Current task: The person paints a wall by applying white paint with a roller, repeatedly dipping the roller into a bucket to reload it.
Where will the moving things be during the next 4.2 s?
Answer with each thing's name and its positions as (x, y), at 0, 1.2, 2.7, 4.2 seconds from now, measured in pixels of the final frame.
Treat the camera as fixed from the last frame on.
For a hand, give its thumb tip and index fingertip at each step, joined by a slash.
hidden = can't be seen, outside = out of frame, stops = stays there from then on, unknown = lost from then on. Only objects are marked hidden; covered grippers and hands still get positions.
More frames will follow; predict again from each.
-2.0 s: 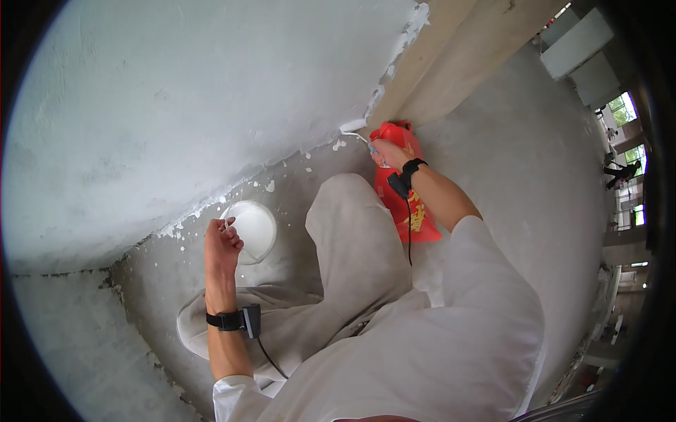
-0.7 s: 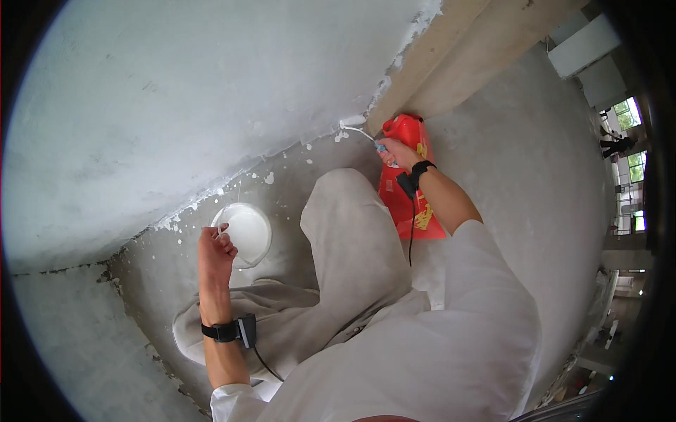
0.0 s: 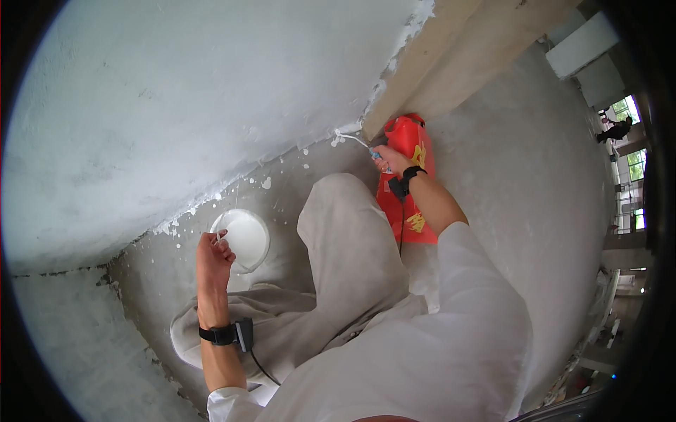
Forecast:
small paint roller with blue handle: (357, 139) (440, 14) hidden hidden
white paint bucket: (241, 241) (136, 364) hidden hidden
left hand: (216, 236)/(223, 232) (93, 370)/(114, 372) unknown
right hand: (372, 150)/(376, 157) (469, 39)/(479, 54) unknown

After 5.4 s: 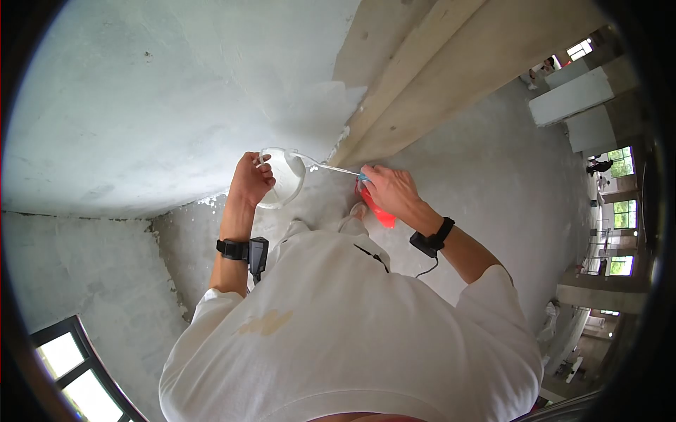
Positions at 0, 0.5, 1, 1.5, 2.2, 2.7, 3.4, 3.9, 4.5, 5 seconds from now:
small paint roller with blue handle: (324, 167) (328, 169) (344, 167) (339, 167) (491, 31) outside outside outside (453, 16) (438, 33)
white paint bucket: (280, 177) (282, 178) (284, 179) (285, 177) (273, 180) (254, 195) (266, 187) (264, 190) (256, 202) (257, 203)
left hand: (259, 155)/(267, 158) (262, 155)/(272, 157) (263, 154)/(273, 157) (262, 154)/(272, 156) (243, 163)/(252, 164) (224, 183)/(231, 184) (235, 181)/(242, 180) (234, 188)/(240, 189) (226, 200)/(233, 203) (225, 204)/(233, 204)
right hand: (370, 182)/(371, 173) (373, 185)/(373, 175) (390, 185)/(390, 178) (383, 185)/(385, 178) (504, 85)/(503, 93) (531, 21)/(523, 26) (500, 27)/(496, 35) (485, 34)/(479, 41) (460, 52)/(455, 59) (446, 68)/(443, 76)

